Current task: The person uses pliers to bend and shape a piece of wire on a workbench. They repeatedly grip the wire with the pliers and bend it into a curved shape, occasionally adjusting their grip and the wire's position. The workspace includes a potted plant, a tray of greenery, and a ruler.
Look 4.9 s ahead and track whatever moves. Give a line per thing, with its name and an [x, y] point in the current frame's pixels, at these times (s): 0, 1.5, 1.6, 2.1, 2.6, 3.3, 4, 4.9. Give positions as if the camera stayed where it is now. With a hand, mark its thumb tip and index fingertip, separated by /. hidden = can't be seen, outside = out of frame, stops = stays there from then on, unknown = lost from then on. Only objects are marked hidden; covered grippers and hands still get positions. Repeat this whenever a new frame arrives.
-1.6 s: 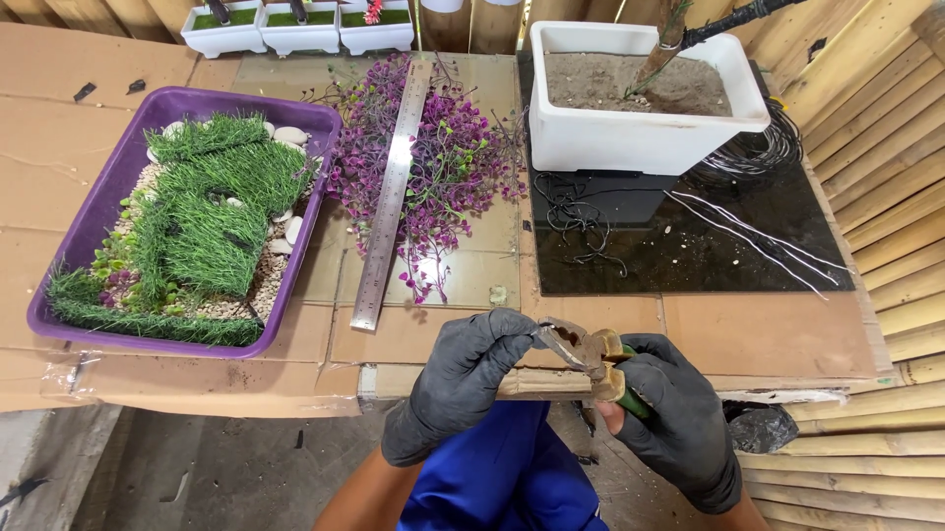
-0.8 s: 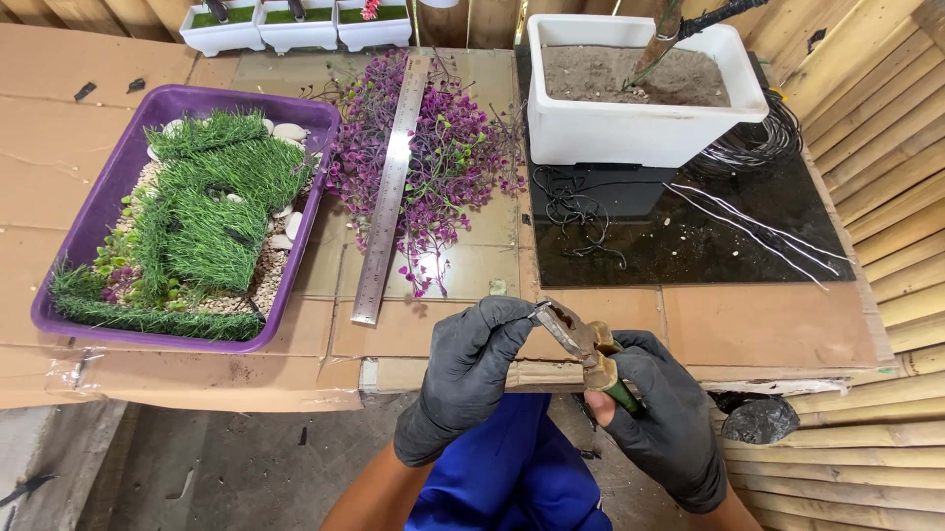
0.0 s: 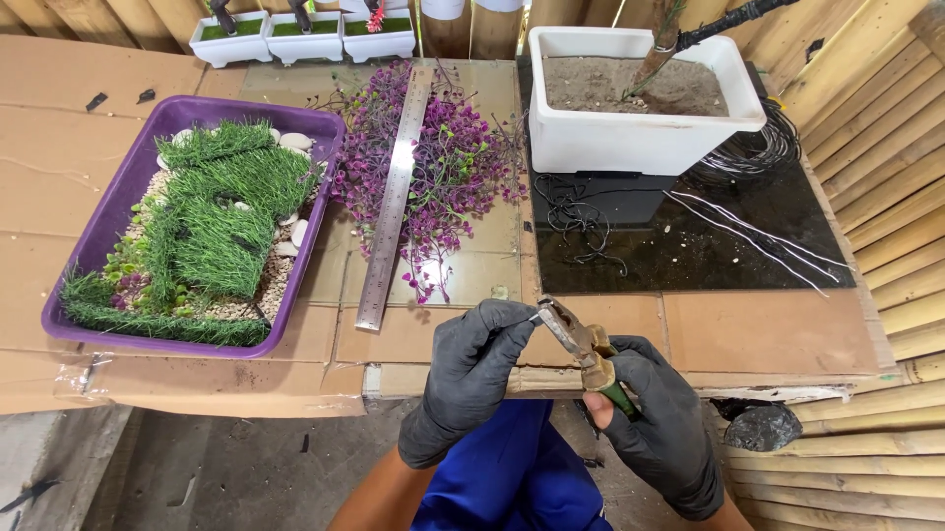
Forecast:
green and yellow handled pliers: [589, 351] [584, 352] [583, 355] [599, 352] [594, 351] [618, 367] [623, 335] [622, 348]
short silver wire piece: [537, 311] [531, 308] [533, 312] [538, 314] [556, 304] [504, 261] [573, 282] [575, 294]
left hand: [526, 326]/[533, 316] [514, 321]/[533, 321] [518, 323]/[536, 325] [527, 331]/[534, 315] [531, 327]/[529, 298] [506, 275]/[531, 259] [561, 302]/[570, 303] [565, 320]/[572, 304]
right hand: [590, 396]/[592, 369] [586, 391]/[587, 372] [586, 392]/[588, 375] [599, 389]/[601, 369] [588, 390]/[574, 376] [613, 410]/[599, 409] [628, 378]/[637, 355] [626, 386]/[628, 369]

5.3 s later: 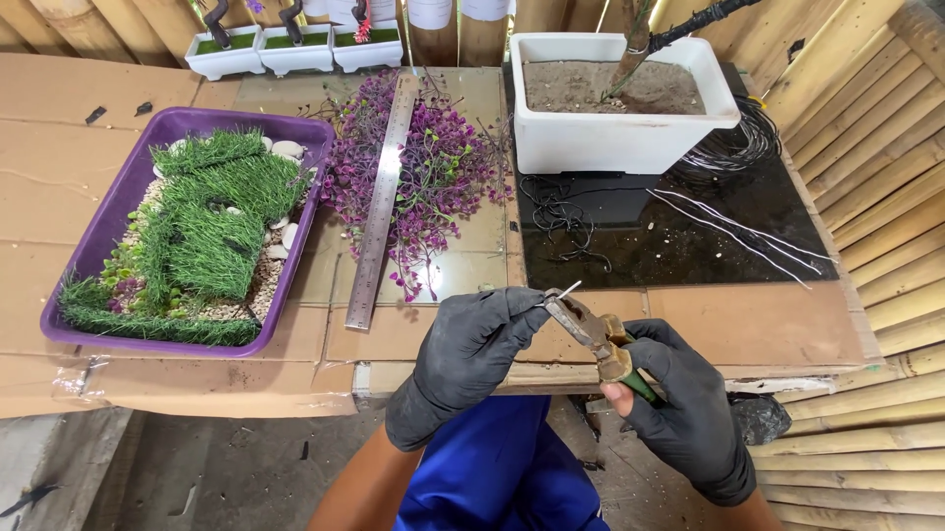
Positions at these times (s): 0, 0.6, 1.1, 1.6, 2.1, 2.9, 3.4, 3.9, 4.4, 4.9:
short silver wire piece: [558, 295] [559, 297] [561, 301] [561, 302] [557, 299] [546, 288] [544, 290] [535, 296] stops
left hand: [541, 316]/[552, 296] [525, 317]/[543, 299] [527, 317]/[537, 302] [531, 318]/[540, 303] [531, 316]/[539, 302] [526, 305]/[531, 291] [525, 308]/[530, 291] [517, 307]/[523, 297] [524, 311]/[530, 302] [528, 314]/[530, 300]
right hand: [607, 380]/[609, 362] [604, 384]/[608, 371] [597, 389]/[601, 375] [601, 389]/[603, 379] [596, 382]/[599, 365] [593, 375]/[593, 363] [590, 378]/[591, 377] [595, 381]/[594, 368] [588, 383]/[590, 374] [587, 385]/[587, 376]

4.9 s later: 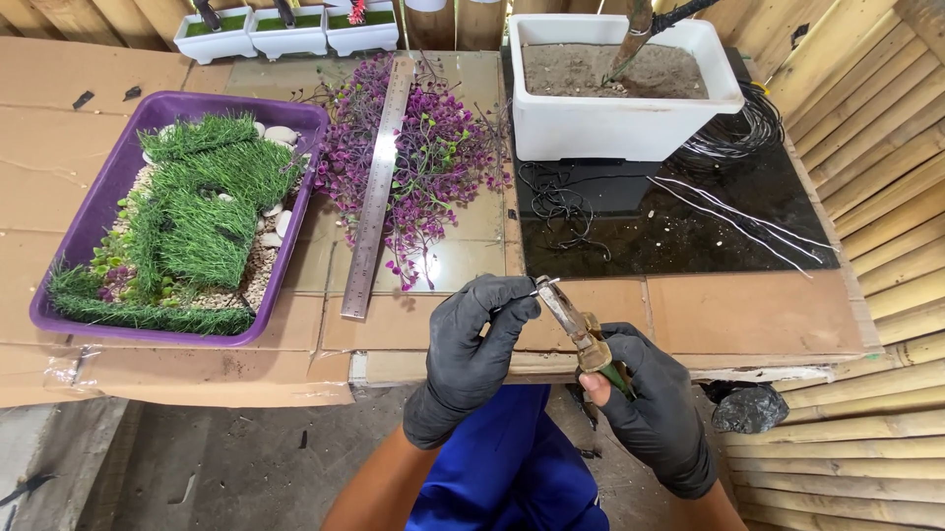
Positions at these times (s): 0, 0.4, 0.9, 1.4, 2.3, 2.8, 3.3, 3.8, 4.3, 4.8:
green and yellow handled pliers: [586, 338] [590, 341] [587, 338] [595, 341] [591, 335] [601, 334] [611, 322] [654, 271] [723, 313] [688, 241]
short silver wire piece: [537, 289] [540, 289] [537, 289] [539, 291] [539, 289] [537, 287] [556, 251] [632, 196] hidden hidden
left hand: [527, 302]/[529, 288] [521, 306]/[528, 290] [523, 305]/[530, 286] [524, 308]/[531, 296] [527, 305]/[532, 288] [509, 304]/[513, 293] [521, 274]/[529, 277] [605, 195]/[608, 195] [695, 192]/[700, 179] [601, 190]/[588, 184]
right hand: [586, 374]/[586, 365] [590, 376]/[589, 368] [588, 370]/[589, 368] [596, 375]/[598, 369] [592, 368]/[593, 360] [599, 363]/[598, 351] [610, 351]/[626, 356] [653, 299]/[673, 301] [707, 334]/[726, 328] [682, 264]/[703, 269]

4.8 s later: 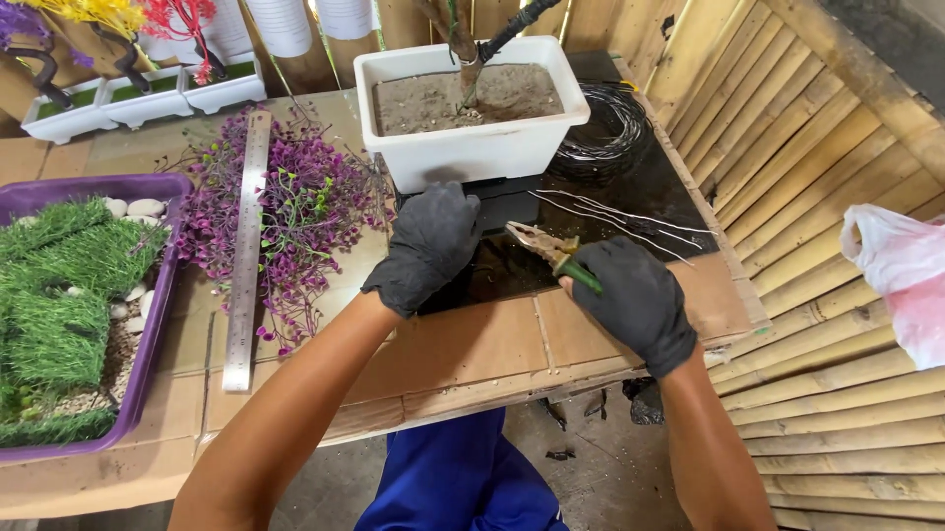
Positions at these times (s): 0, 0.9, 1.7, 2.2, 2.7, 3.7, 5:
green and yellow handled pliers: [558, 255] [524, 229] [523, 230] [527, 225] [528, 222] [493, 228] [493, 228]
left hand: [481, 213]/[469, 209] [407, 217]/[407, 213] [417, 261]/[412, 252] [465, 244]/[463, 222] [451, 247]/[443, 236] [455, 255]/[446, 201] [439, 237]/[436, 194]
right hand: [559, 278]/[580, 279] [528, 251]/[546, 245] [532, 253]/[552, 224] [538, 258]/[552, 246] [535, 251]/[551, 240] [578, 193]/[585, 188] [540, 193]/[537, 189]

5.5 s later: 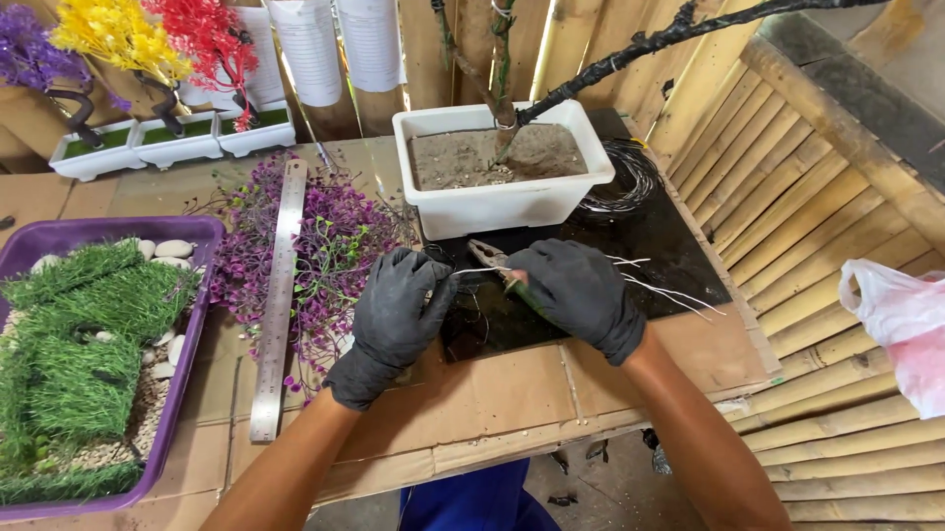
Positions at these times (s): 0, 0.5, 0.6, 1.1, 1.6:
short silver wire piece: [480, 270] [553, 236] [554, 231] [567, 234] [567, 234]
left hand: [452, 280]/[448, 276] [456, 279]/[460, 263] [457, 274]/[461, 251] [504, 135]/[501, 79] [512, 104]/[502, 98]
right hand: [513, 272]/[516, 267] [576, 236]/[582, 237] [576, 237]/[581, 238] [575, 237]/[580, 237] [609, 231]/[614, 229]

